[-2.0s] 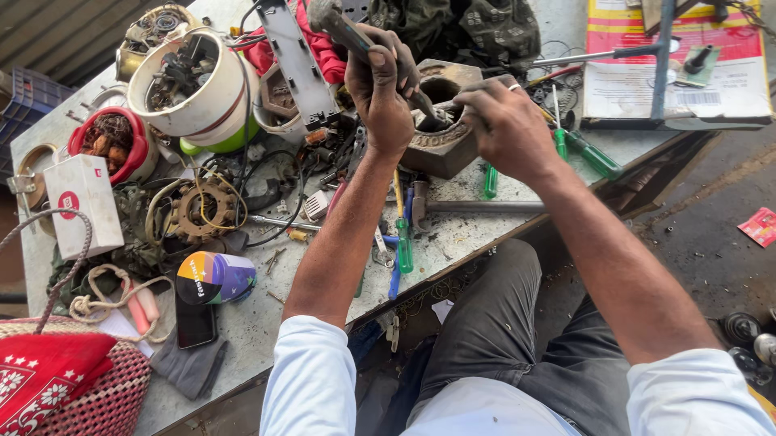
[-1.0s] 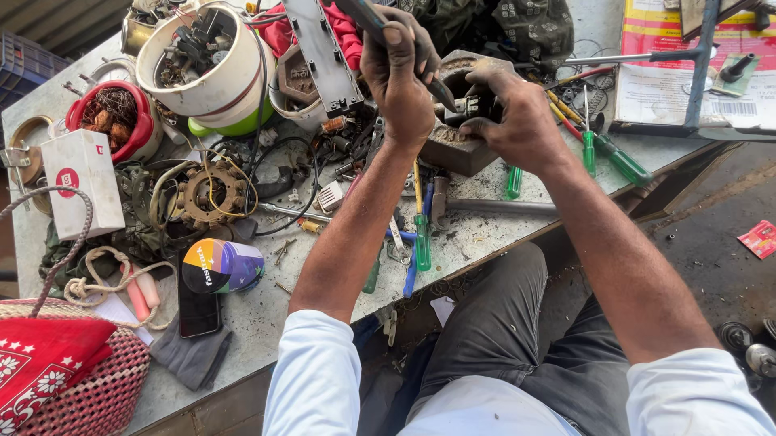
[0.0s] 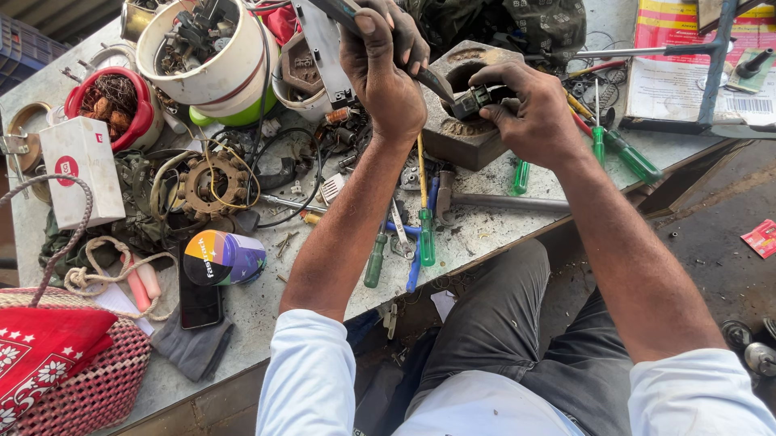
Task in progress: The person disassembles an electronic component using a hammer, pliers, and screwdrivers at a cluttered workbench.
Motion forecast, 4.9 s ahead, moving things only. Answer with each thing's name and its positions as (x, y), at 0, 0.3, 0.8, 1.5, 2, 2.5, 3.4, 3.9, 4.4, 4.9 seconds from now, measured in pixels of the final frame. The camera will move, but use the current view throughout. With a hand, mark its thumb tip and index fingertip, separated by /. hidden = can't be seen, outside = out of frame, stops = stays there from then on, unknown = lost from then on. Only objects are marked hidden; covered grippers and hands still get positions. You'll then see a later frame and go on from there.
steel chisel with mushroomed head: (382, 36) (376, 45) (372, 47) (374, 42) (375, 39) (382, 35) (424, 9) (446, 13) (452, 13) (452, 26)
small black and metal electronic component: (473, 102) (469, 105) (461, 101) (463, 101) (459, 79) (464, 78) (474, 78) (471, 80) (474, 84) (469, 102)
left hand: (363, 31)/(392, 32) (359, 34)/(387, 40) (363, 36)/(386, 43) (364, 29)/(387, 43) (366, 28)/(388, 45) (373, 18)/(396, 35) outside/(431, 11) outside/(439, 12) outside/(451, 7) outside/(446, 18)
right hand: (478, 111)/(473, 80) (470, 101)/(470, 85) (467, 102)/(469, 82) (473, 104)/(473, 80) (465, 78)/(471, 61) (470, 92)/(468, 58) (467, 93)/(466, 57) (469, 93)/(467, 55) (466, 95)/(471, 61) (461, 107)/(474, 84)

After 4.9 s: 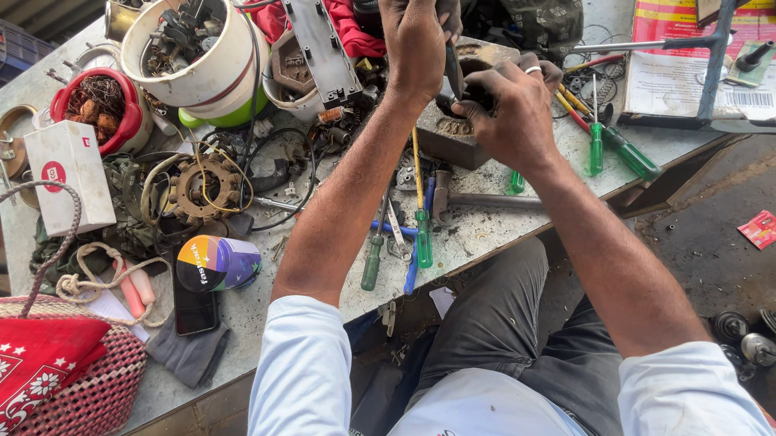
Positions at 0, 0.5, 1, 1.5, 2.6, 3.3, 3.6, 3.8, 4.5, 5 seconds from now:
steel chisel with mushroomed head: (444, 24) (449, 36) (456, 33) (465, 29) (463, 23) (464, 2) (458, 7) (455, 4) (375, 9) (346, 52)
metal claw hammer: (497, 200) (497, 200) (497, 200) (497, 200) (501, 201) (644, 136) outside outside (624, 89) (512, 210)
small black and metal electronic component: (462, 102) (462, 107) (461, 106) (462, 103) hidden hidden hidden hidden (461, 75) (461, 75)
left hand: outside/(438, 16) outside/(448, 24) outside/(466, 29) (469, 1)/(477, 39) (501, 16)/(468, 49) (507, 0)/(466, 40) outside/(463, 40) outside/(464, 37) (410, 3)/(404, 40) (364, 26)/(382, 53)
right hand: (454, 106)/(467, 83) (469, 107)/(468, 88) (471, 104)/(467, 91) (472, 106)/(469, 90) (509, 213)/(516, 190) (652, 155)/(654, 112) outside outside (634, 129)/(621, 75) (515, 216)/(519, 194)

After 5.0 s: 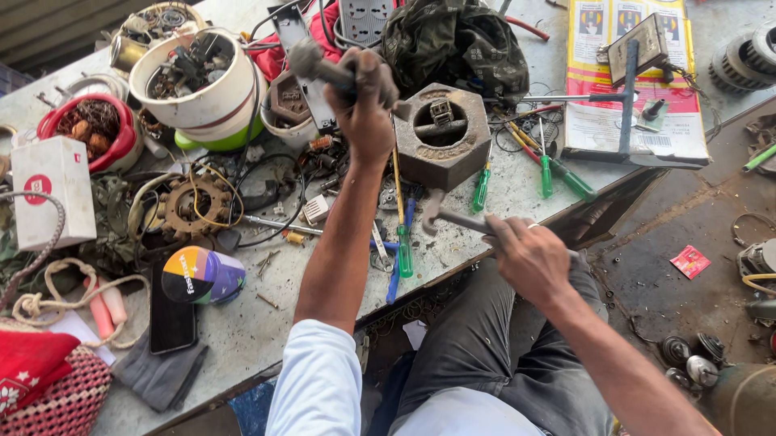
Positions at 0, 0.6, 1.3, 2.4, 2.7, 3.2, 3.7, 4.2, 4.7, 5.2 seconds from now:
steel chisel with mushroomed head: (352, 85) (311, 93) (302, 95) (362, 91) (359, 92) (372, 94) (380, 80) (385, 70) (375, 66) (395, 64)
metal claw hammer: (485, 228) (470, 214) stops
small black and metal electronic component: (441, 113) (441, 113) (439, 121) (436, 121) (427, 121) (432, 121) (437, 120) (435, 122) (436, 126) (439, 129)
left hand: (369, 66)/(380, 88) (336, 67)/(341, 102) (325, 72)/(339, 103) (381, 73)/(385, 100) (379, 75)/(385, 105) (389, 76)/(393, 101) (393, 56)/(400, 90) (402, 54)/(408, 86) (387, 48)/(397, 79) (417, 49)/(413, 82)
right hand: (487, 235)/(490, 216) (469, 163)/(468, 145) (446, 126)/(438, 98) (420, 148)/(426, 104) (435, 138)/(436, 84) (440, 139)/(440, 100) stops

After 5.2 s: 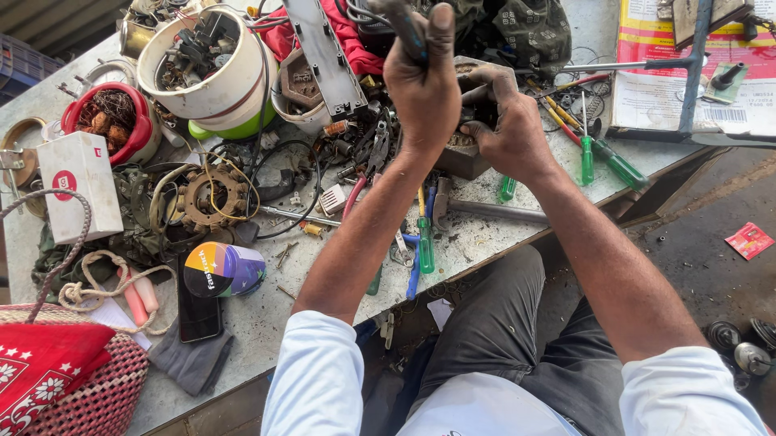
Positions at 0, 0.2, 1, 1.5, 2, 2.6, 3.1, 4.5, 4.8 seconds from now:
steel chisel with mushroomed head: (416, 46) (427, 50) (416, 61) (428, 59) (436, 49) (439, 47) (454, 49) (417, 53) (392, 45)
metal claw hammer: (497, 211) (497, 211) (501, 217) (529, 217) (662, 84) (625, 74) (590, 65) outside (714, 175)
left hand: (442, 28)/(437, 65) (455, 33)/(450, 63) (443, 42)/(437, 75) (456, 37)/(444, 69) (462, 24)/(460, 54) (466, 27)/(465, 49) (484, 34)/(472, 50) (442, 35)/(449, 61) (415, 25)/(422, 60)
right hand: (467, 124)/(467, 78) (469, 124)/(468, 81) (492, 212)/(506, 192) (525, 219)/(531, 212) (686, 111)/(709, 30) (649, 73)/(637, 19) (635, 97)/(615, 69) (762, 150)/outside (705, 198)/(744, 113)

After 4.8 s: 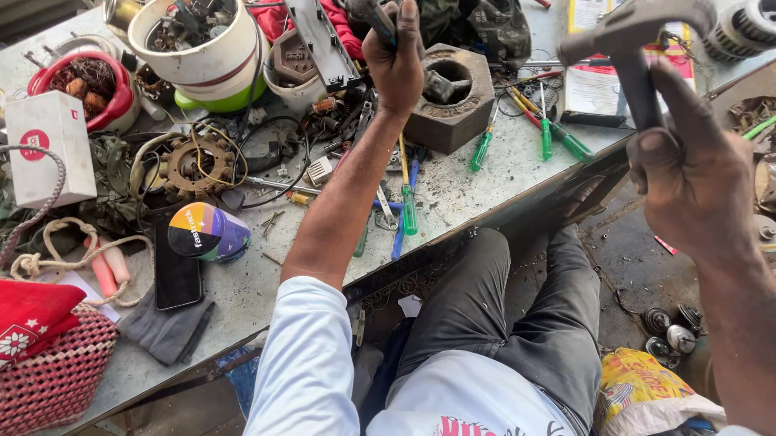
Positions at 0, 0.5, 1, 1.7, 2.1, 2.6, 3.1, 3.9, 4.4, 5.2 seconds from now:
steel chisel with mushroomed head: (386, 30) (421, 20) (444, 24) (455, 26) (471, 29) (467, 26) (454, 16) (374, 35) (317, 79) (411, 114)
metal claw hammer: (643, 103) (611, 132) (607, 118) (614, 99) (606, 82) (593, 56) (577, 25) (520, 182) (450, 197) (497, 191)
small black and metal electronic component: (438, 86) (438, 86) (438, 86) (438, 86) (438, 86) (438, 86) (438, 86) (438, 86) (438, 86) (439, 129)
left hand: (407, 14)/(410, 47) (443, 14)/(442, 39) (474, 15)/(449, 46) (484, 24)/(457, 55) (499, 29)/(479, 56) (493, 23)/(465, 52) (482, 16)/(463, 48) (396, 24)/(402, 55) (337, 66)/(331, 108) (436, 155)/(426, 133)
right hand: (637, 134)/(658, 70) (609, 160)/(621, 113) (609, 145)/(620, 93) (608, 129)/(626, 76) (592, 63)/outside (583, 62)/outside (582, 46)/outside (519, 199)/(519, 173) (440, 208)/(440, 188) (445, 150)/(455, 122)

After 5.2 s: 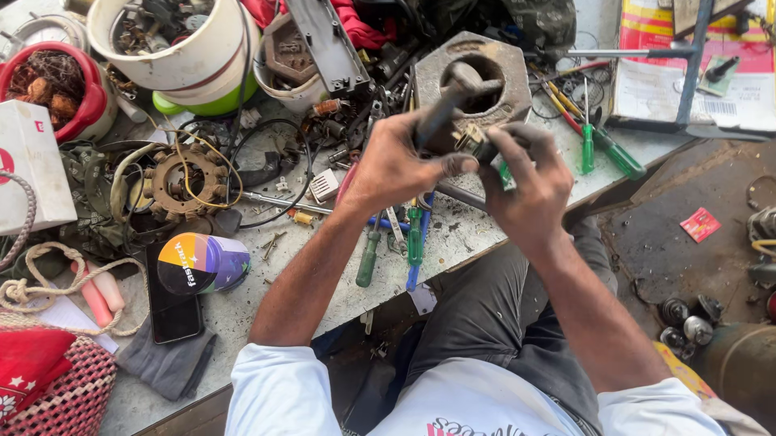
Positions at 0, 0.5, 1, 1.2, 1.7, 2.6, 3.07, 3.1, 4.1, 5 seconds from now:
steel chisel with mushroomed head: (436, 117) (465, 165) (472, 184) (475, 186) (472, 175) (478, 178) (484, 189) (489, 192) (454, 175) (359, 155)
small black and metal electronic component: (477, 145) (511, 180) (523, 189) (526, 191) (529, 191) (514, 206) (532, 206) (536, 205) (539, 190) (553, 212)
left hand: (469, 169)/(455, 138) (486, 203)/(493, 157) (497, 206)/(513, 167) (490, 199)/(515, 164) (504, 211)/(514, 163) (501, 210)/(491, 185) (510, 239)/(515, 187) (511, 243)/(520, 188) (469, 181)/(487, 155) (361, 188)/(374, 170)
right hand: (478, 160)/(494, 131) (487, 198)/(522, 156) (502, 204)/(525, 167) (504, 206)/(527, 169) (537, 201)/(527, 168) (525, 214)/(523, 165) (519, 226)/(550, 199) (519, 226)/(553, 200) (516, 214)/(544, 182) (529, 234)/(552, 202)

